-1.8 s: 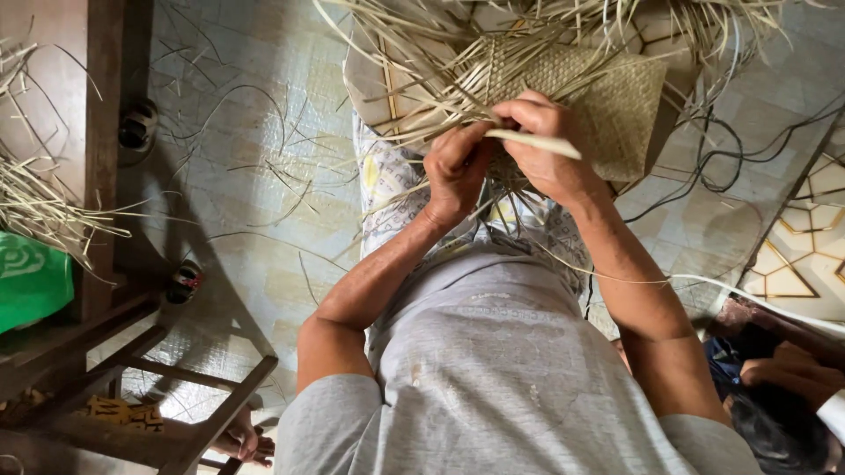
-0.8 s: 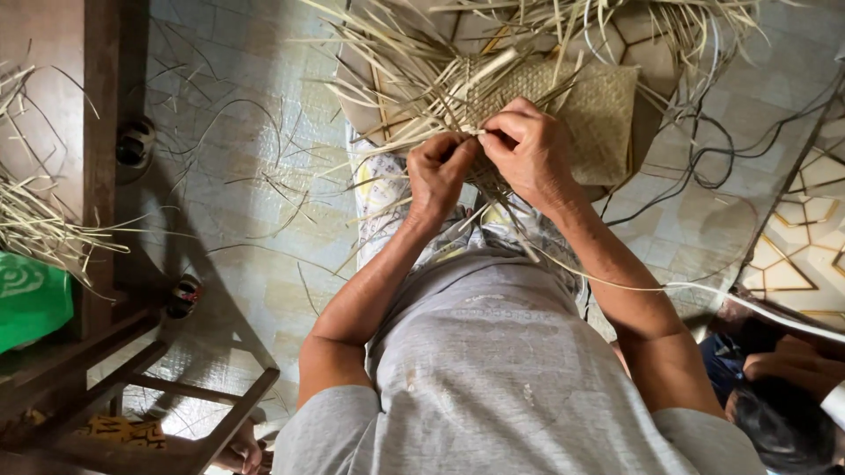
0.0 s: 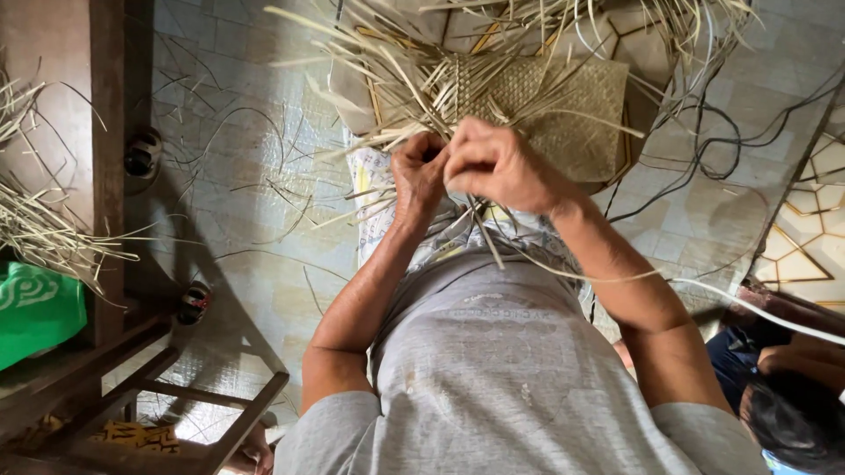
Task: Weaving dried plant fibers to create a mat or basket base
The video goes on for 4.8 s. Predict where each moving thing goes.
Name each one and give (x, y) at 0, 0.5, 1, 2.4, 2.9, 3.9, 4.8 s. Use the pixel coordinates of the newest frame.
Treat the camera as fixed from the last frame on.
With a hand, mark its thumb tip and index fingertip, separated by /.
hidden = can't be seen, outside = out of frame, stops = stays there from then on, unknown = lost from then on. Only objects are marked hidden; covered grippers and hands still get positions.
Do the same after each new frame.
partly woven straw basket with loose strands: (531, 111) (520, 111) (511, 117) (506, 117) stops
left hand: (457, 141)/(450, 150) (443, 135)/(430, 166) (443, 154)/(435, 158) (442, 177)/(439, 169) (450, 182)/(443, 173) (447, 179)/(441, 179) (442, 172)/(443, 176)
right hand: (446, 187)/(446, 184) (484, 127)/(472, 102) (473, 148)/(462, 127) (451, 178)/(444, 160) (459, 185)/(431, 164) (421, 155)/(432, 161) (456, 154)/(469, 160)

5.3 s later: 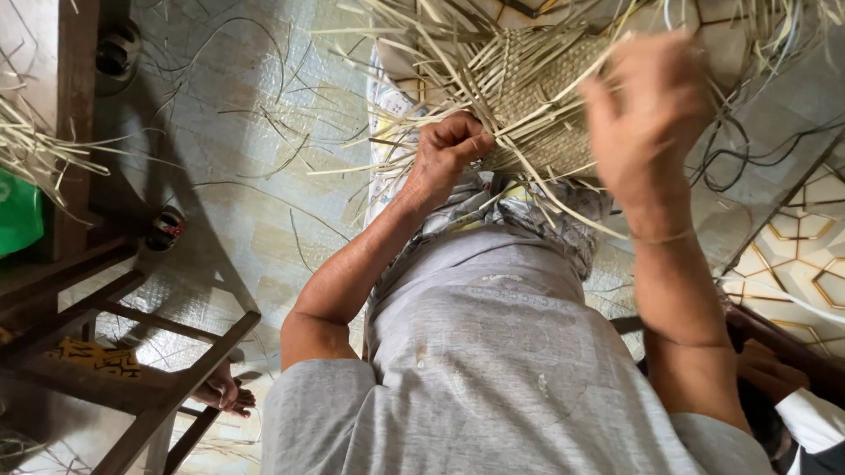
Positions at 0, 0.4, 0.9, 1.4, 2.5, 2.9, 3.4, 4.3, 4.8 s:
partly woven straw basket with loose strands: (576, 98) (577, 103) (580, 103) (584, 101) (581, 108) (575, 110) (583, 113) (573, 106) (571, 104)
left hand: (491, 136)/(482, 147) (492, 141)/(487, 144) (501, 139)/(503, 142) (508, 144)/(495, 147) (506, 146)/(495, 150) (504, 141)/(497, 140) (514, 140)/(499, 145) (502, 133)/(497, 118) (510, 131)/(495, 124)
right hand: (589, 64)/(619, 60) (515, 139)/(485, 114) (510, 149)/(510, 154) (503, 100)/(491, 121) (499, 119)/(499, 126) (505, 133)/(503, 132) (545, 180)/(533, 189) (511, 123)/(501, 114) (508, 149)/(500, 118)

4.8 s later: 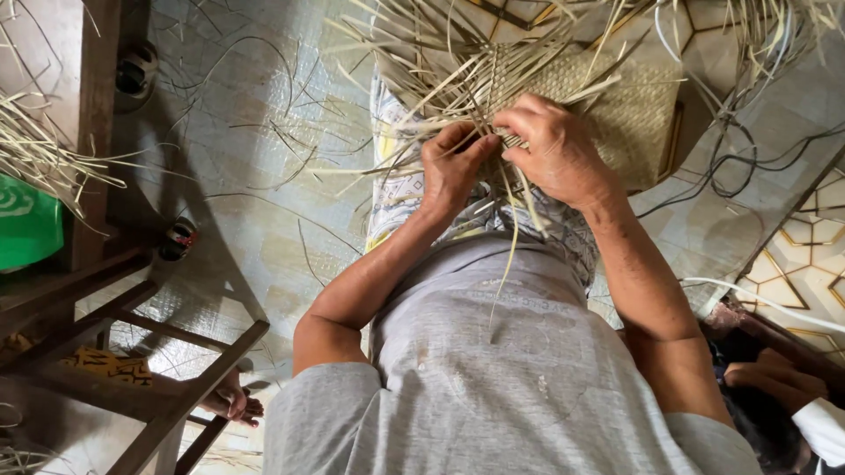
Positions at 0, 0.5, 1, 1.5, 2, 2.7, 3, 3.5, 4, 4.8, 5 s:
partly woven straw basket with loose strands: (568, 111) (574, 114) (583, 111) (590, 119) (584, 117) (576, 124) (573, 123) (571, 118) (579, 123) (571, 120) (571, 119)
left hand: (509, 138)/(494, 131) (515, 131)/(502, 117) (516, 130)/(509, 121) (507, 137)/(502, 133) (504, 116)/(488, 139) (481, 152)/(478, 152) (482, 154)/(478, 153) (486, 143)/(478, 150) (489, 153)/(484, 156) (485, 156)/(486, 153) (474, 161)/(476, 161)
right hand: (507, 155)/(499, 126) (518, 137)/(516, 118) (517, 126)/(510, 118) (514, 151)/(516, 154) (520, 145)/(525, 127) (510, 167)/(517, 145) (506, 168)/(514, 143) (473, 144)/(484, 144) (486, 96)/(491, 95) (491, 153)/(491, 156) (486, 132)/(487, 132)

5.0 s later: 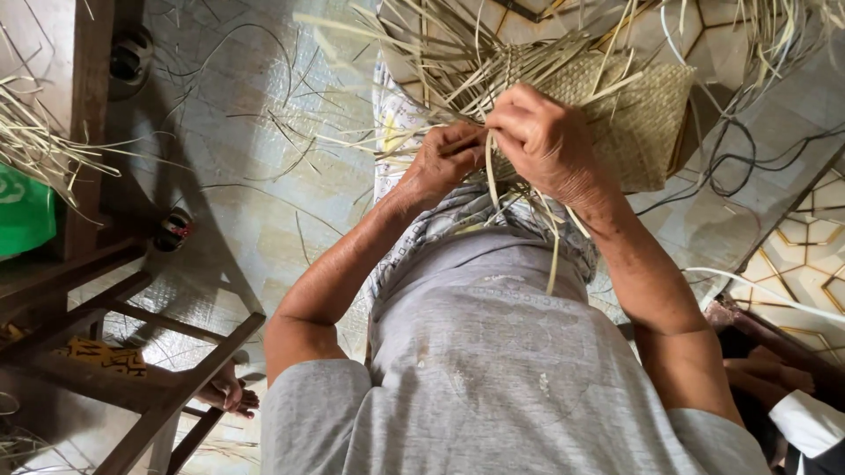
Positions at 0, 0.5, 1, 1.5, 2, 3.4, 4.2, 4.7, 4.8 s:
left hand: (478, 154)/(480, 155) (502, 149)/(493, 153) (493, 149)/(486, 150) (493, 145)/(493, 145) (504, 150)/(492, 156) (507, 147)/(483, 158) (507, 147)/(495, 158) (510, 159)/(518, 135) (509, 159)/(503, 137)
right hand: (492, 125)/(492, 125) (521, 132)/(538, 138) (520, 153)/(512, 141) (499, 151)/(502, 152) (483, 108)/(488, 106) (510, 127)/(523, 141) (500, 115)/(505, 113) (506, 121)/(514, 115) (505, 125)/(513, 118)

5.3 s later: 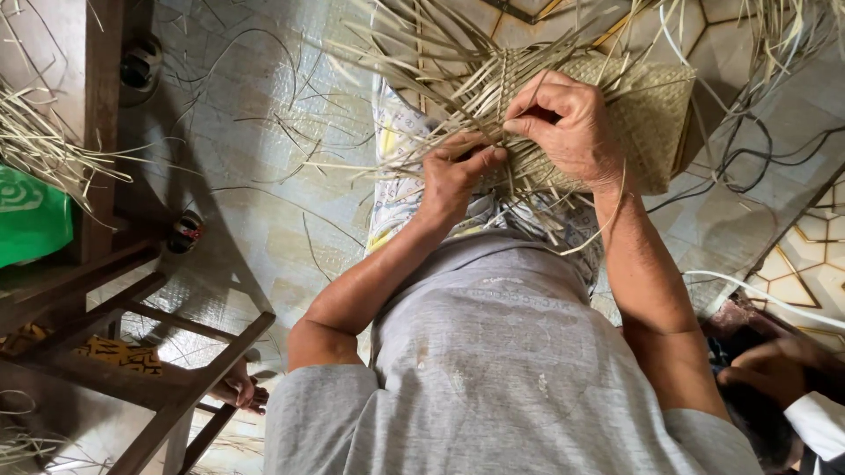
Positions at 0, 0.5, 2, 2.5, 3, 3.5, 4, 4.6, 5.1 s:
left hand: (503, 153)/(495, 140) (500, 150)/(495, 138) (498, 134)/(493, 142) (494, 131)/(481, 146) (498, 154)/(490, 147) (496, 145)/(484, 149) (500, 149)/(493, 145) (491, 164)/(491, 156) (491, 158)/(486, 156)
right hand: (500, 121)/(508, 117) (497, 130)/(496, 132) (509, 138)/(504, 132) (519, 139)/(517, 134) (515, 146)/(515, 144) (517, 145)/(515, 143) (515, 146)/(513, 143) (514, 149)/(513, 144) (499, 175)/(490, 162)

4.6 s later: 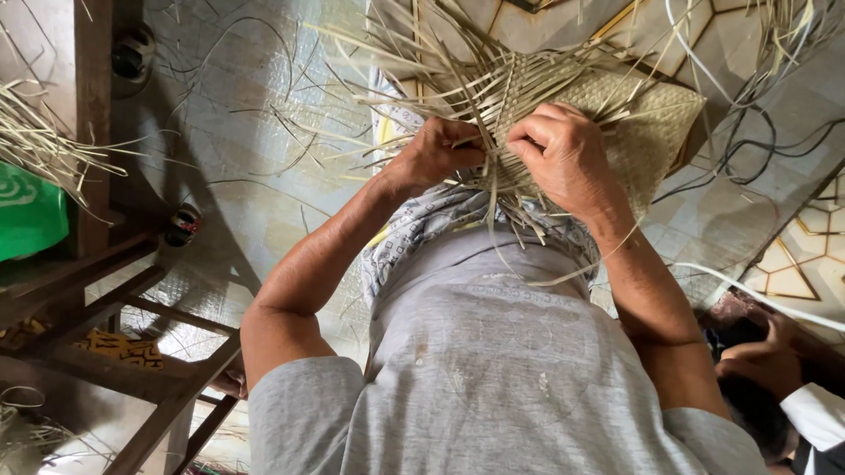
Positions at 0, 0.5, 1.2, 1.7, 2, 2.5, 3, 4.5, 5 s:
left hand: (490, 159)/(490, 151) (489, 153)/(484, 151) (500, 159)/(489, 157) (496, 155)/(491, 154) (499, 153)/(490, 153) (493, 155)/(489, 159) (498, 161)/(492, 155) (503, 146)/(494, 130) (512, 151)/(497, 142)
right hand: (512, 144)/(511, 140) (497, 171)/(488, 157) (492, 132)/(494, 135) (511, 140)/(520, 148) (516, 157)/(504, 146) (485, 147)/(489, 142) (504, 137)/(501, 143) (516, 185)/(520, 185) (524, 181)/(523, 186)

